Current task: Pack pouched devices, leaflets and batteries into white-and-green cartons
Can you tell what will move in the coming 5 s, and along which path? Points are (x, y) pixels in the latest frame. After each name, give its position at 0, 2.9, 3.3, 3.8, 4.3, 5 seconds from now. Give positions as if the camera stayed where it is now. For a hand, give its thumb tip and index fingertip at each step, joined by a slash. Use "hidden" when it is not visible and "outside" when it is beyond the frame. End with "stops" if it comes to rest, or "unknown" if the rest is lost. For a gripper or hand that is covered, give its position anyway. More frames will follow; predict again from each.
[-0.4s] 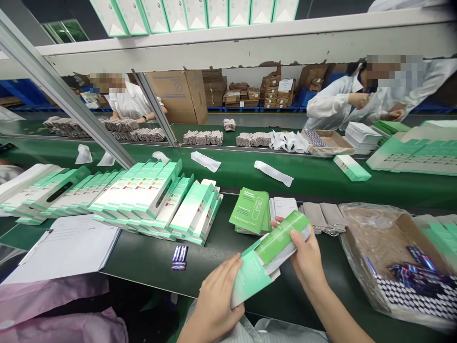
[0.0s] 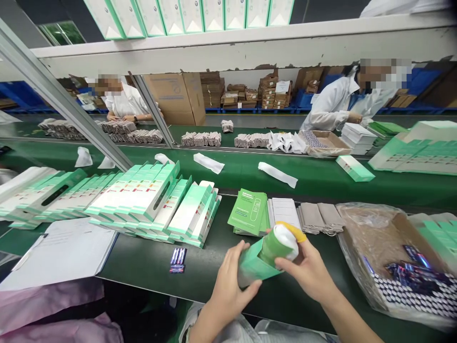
pouched device with green leaflet: (279, 244) (257, 261) (261, 257) (255, 257) hidden hidden
pair of blue batteries: (177, 270) (217, 274) (265, 266) (264, 258) hidden hidden
left hand: (255, 280)/(245, 242) (224, 271)/(223, 269) (253, 277)/(270, 274) (248, 261)/(252, 236) (261, 297)/(255, 269) (263, 280)/(258, 270)
right hand: (275, 258)/(276, 227) (260, 268)/(262, 247) (259, 271)/(262, 243) (269, 257)/(259, 241) (275, 268)/(263, 258) (270, 273)/(262, 262)

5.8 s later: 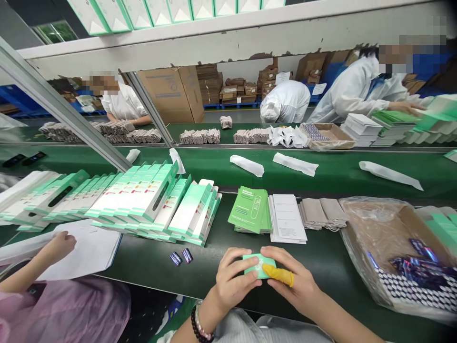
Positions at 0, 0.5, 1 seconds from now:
white-and-green carton: (258, 266) (302, 162) (286, 156)
left hand: (260, 283)/(261, 276) (215, 263)/(214, 248) (225, 240)/(226, 233)
right hand: (271, 280)/(263, 269) (314, 176)/(329, 162) (288, 157)/(289, 159)

